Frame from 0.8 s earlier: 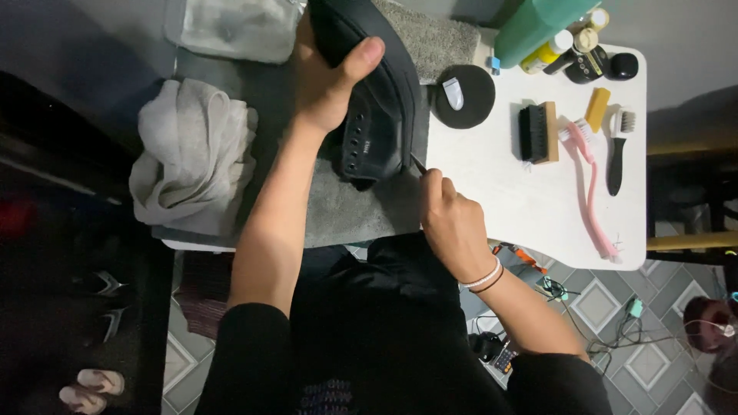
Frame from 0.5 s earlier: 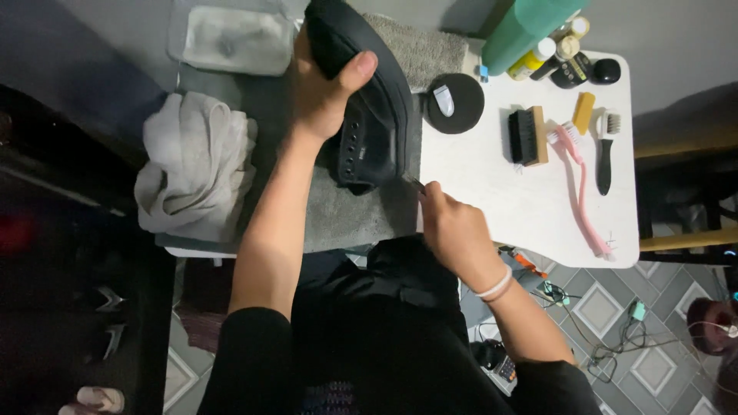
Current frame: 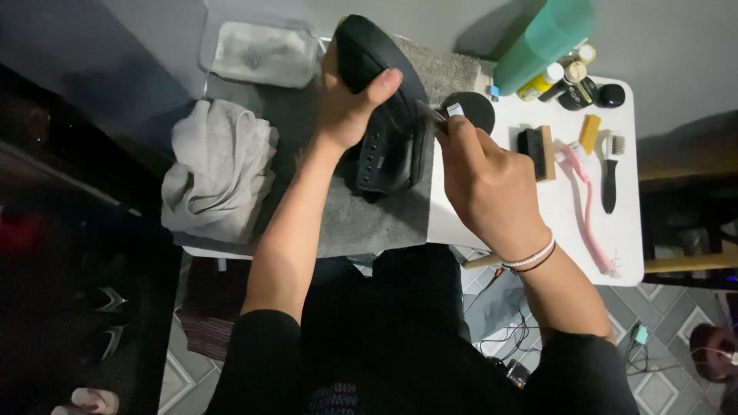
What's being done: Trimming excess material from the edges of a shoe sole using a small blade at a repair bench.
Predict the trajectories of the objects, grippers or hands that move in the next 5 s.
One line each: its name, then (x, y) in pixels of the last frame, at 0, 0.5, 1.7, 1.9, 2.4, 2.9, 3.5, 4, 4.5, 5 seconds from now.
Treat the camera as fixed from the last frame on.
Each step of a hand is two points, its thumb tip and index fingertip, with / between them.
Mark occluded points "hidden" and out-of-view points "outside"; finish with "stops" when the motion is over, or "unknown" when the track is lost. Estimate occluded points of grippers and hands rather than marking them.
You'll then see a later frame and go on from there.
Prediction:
black thread snips: (438, 118) (435, 125) (452, 180) (453, 126) (433, 117) (431, 159) (453, 186) (436, 122) (418, 154) (415, 183)
left hand: (394, 77)/(377, 54) (388, 71)/(360, 22) (384, 75)/(365, 43) (387, 77)/(370, 42) (387, 77)/(368, 45) (374, 77)/(346, 36) (390, 81)/(379, 43) (388, 80)/(370, 40) (382, 73)/(367, 43) (392, 75)/(378, 40)
right hand: (444, 135)/(453, 134) (444, 144)/(448, 140) (449, 193)/(454, 187) (455, 148)/(461, 136) (442, 133)/(446, 124) (433, 175)/(439, 168) (448, 198)/(450, 192) (441, 140)/(450, 129) (447, 175)/(437, 151) (437, 213)/(427, 190)

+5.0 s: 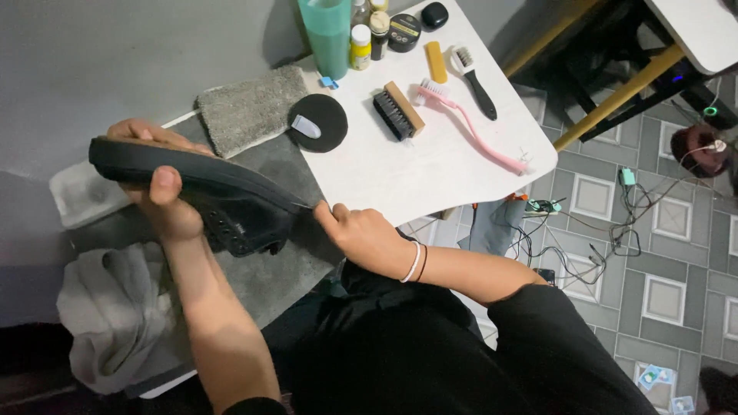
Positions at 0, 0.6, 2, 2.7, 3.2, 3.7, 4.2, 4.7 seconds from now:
black sneaker: (219, 194) (214, 192) (207, 191) (202, 190) (217, 208) (249, 232) (239, 246) (239, 246)
black thread snips: (309, 209) (292, 204) (238, 177) (298, 201) (346, 192) (334, 178) (336, 190) (336, 190)
left hand: (170, 167)/(148, 138) (171, 168)/(149, 142) (178, 171)/(157, 150) (166, 168)/(160, 151) (122, 190)/(100, 219) (185, 239)/(167, 246) (288, 303)/(276, 287) (439, 337)/(395, 286)
right hand: (348, 219)/(323, 208) (306, 222)/(309, 213) (264, 181)/(258, 172) (323, 210)/(307, 195) (350, 203)/(345, 181) (342, 188)/(337, 166) (392, 227)/(399, 195) outside/(330, 412)

